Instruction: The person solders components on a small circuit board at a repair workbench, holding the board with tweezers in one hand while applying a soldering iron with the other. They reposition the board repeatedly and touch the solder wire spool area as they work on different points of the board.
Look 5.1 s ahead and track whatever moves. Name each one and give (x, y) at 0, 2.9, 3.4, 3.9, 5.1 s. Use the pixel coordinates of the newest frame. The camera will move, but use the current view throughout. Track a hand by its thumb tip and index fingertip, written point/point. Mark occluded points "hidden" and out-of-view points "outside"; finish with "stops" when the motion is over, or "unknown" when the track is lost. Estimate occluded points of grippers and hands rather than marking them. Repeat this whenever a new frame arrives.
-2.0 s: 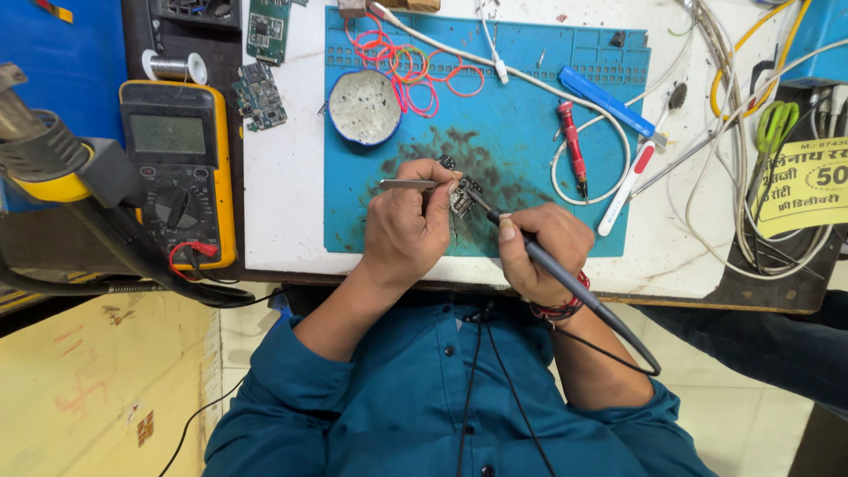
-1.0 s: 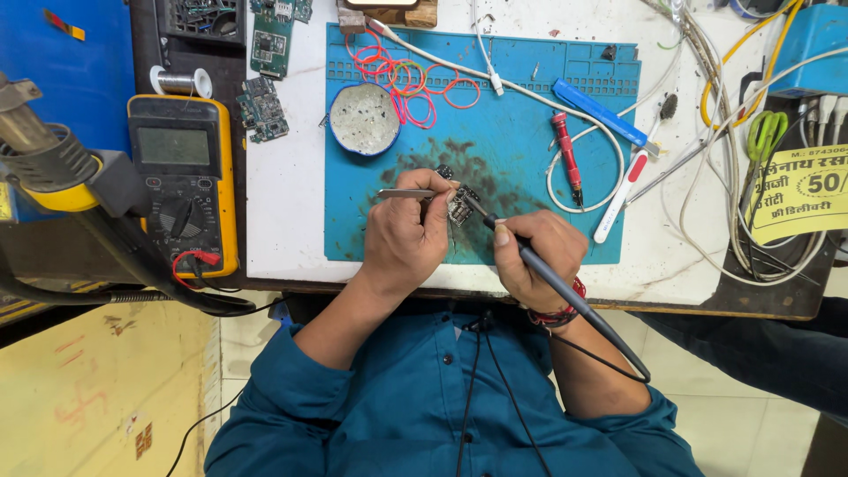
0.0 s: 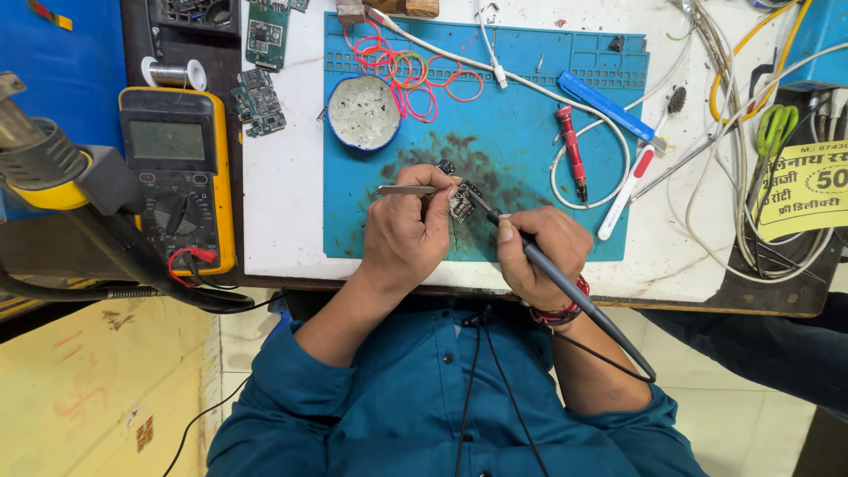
soldering iron with grey handle: (541, 260) (526, 248) (526, 254) (540, 257) (550, 246)
metal tweezers: (413, 189) hidden hidden hidden (393, 210)
right hand: (505, 221)/(512, 224) (491, 210)/(499, 204) (493, 220)/(501, 214) (503, 212)/(512, 200) (506, 211)/(516, 198)

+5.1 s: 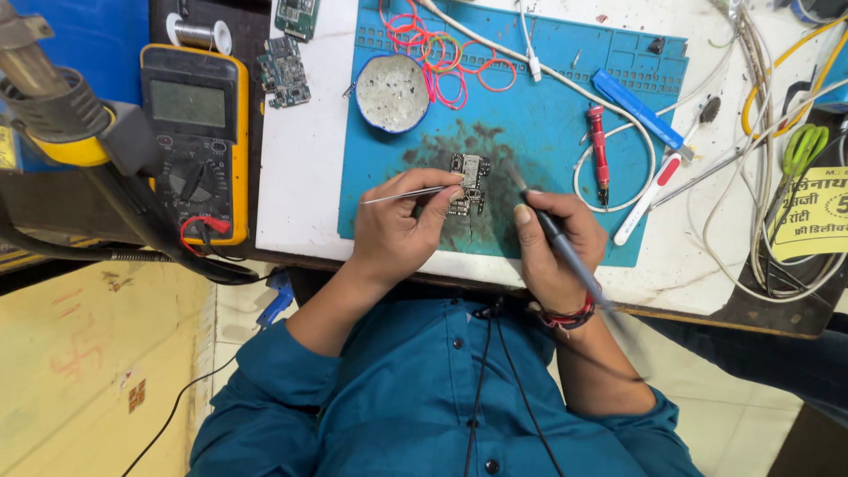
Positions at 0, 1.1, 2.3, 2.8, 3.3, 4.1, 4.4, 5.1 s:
soldering iron with grey handle: (562, 246) (549, 255) (542, 253) (504, 248) (554, 256) (542, 255) stops
right hand: (520, 207)/(532, 195) (505, 216)/(515, 210) (506, 204)/(514, 187) (484, 205)/(490, 183) (515, 215)/(521, 207) (503, 216)/(510, 213) stops

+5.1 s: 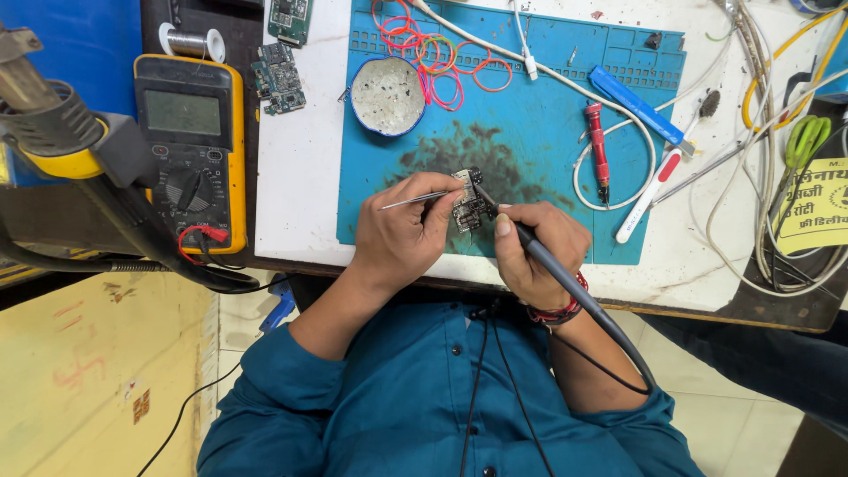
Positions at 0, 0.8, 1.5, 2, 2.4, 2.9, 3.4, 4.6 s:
metal tweezers: (420, 199) (416, 199) (415, 197) (395, 170) (409, 181) stops
left hand: (461, 191)/(456, 183) (458, 192)/(454, 184) (457, 189)/(453, 181) (448, 173)/(442, 168) (451, 180)/(446, 177) stops
right hand: (502, 215)/(510, 212) (502, 215)/(509, 213) (508, 214)/(513, 211) (500, 208)/(519, 195) (508, 213)/(515, 211) stops

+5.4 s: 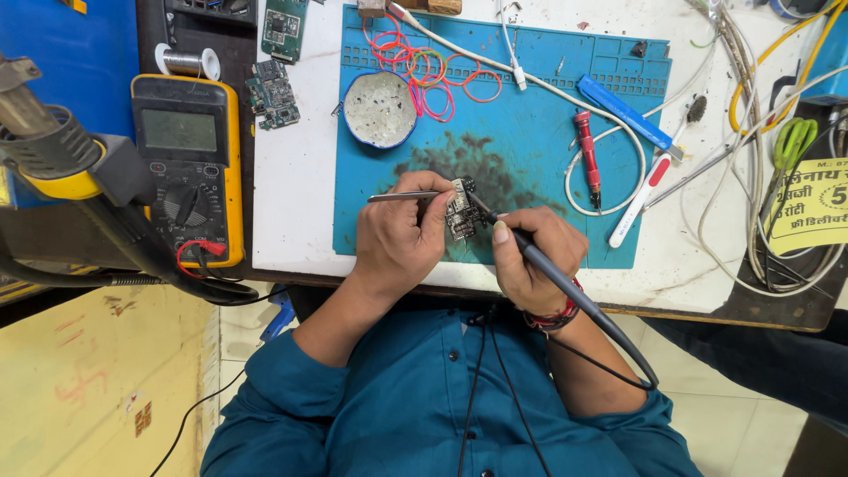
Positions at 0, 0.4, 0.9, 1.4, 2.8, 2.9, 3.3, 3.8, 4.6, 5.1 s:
soldering iron with grey handle: (538, 260) (539, 261) (538, 261) (542, 260) (547, 264) (546, 264) (544, 264) (544, 265) (545, 266) (501, 257)
right hand: (499, 221)/(506, 220) (498, 221)/(506, 223) (500, 221)/(508, 222) (503, 220)/(510, 220) (505, 224)/(514, 226) (503, 223)/(510, 225) (502, 223)/(510, 225) (505, 225)/(512, 227) (505, 225)/(512, 230) (476, 235)/(485, 198)

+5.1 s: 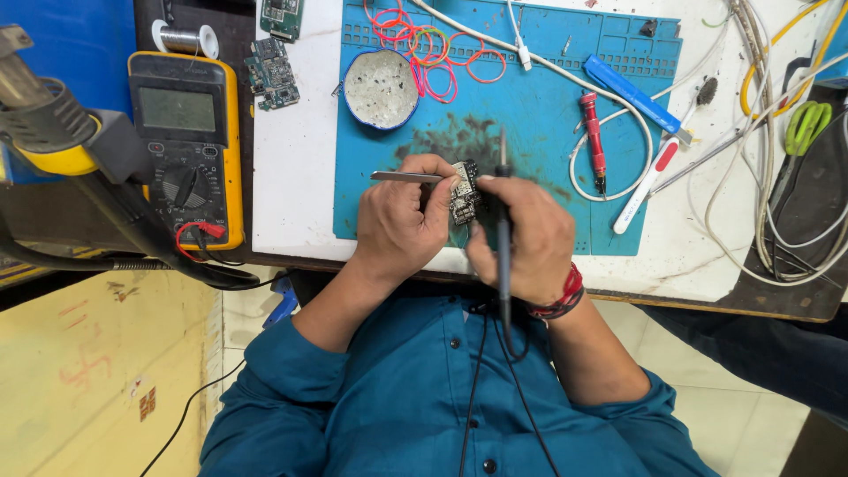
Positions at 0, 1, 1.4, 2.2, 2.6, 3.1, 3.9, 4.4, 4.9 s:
soldering iron with grey handle: (504, 242) (561, 242) stops
right hand: (478, 220)/(488, 182) (513, 203)/(520, 206) stops

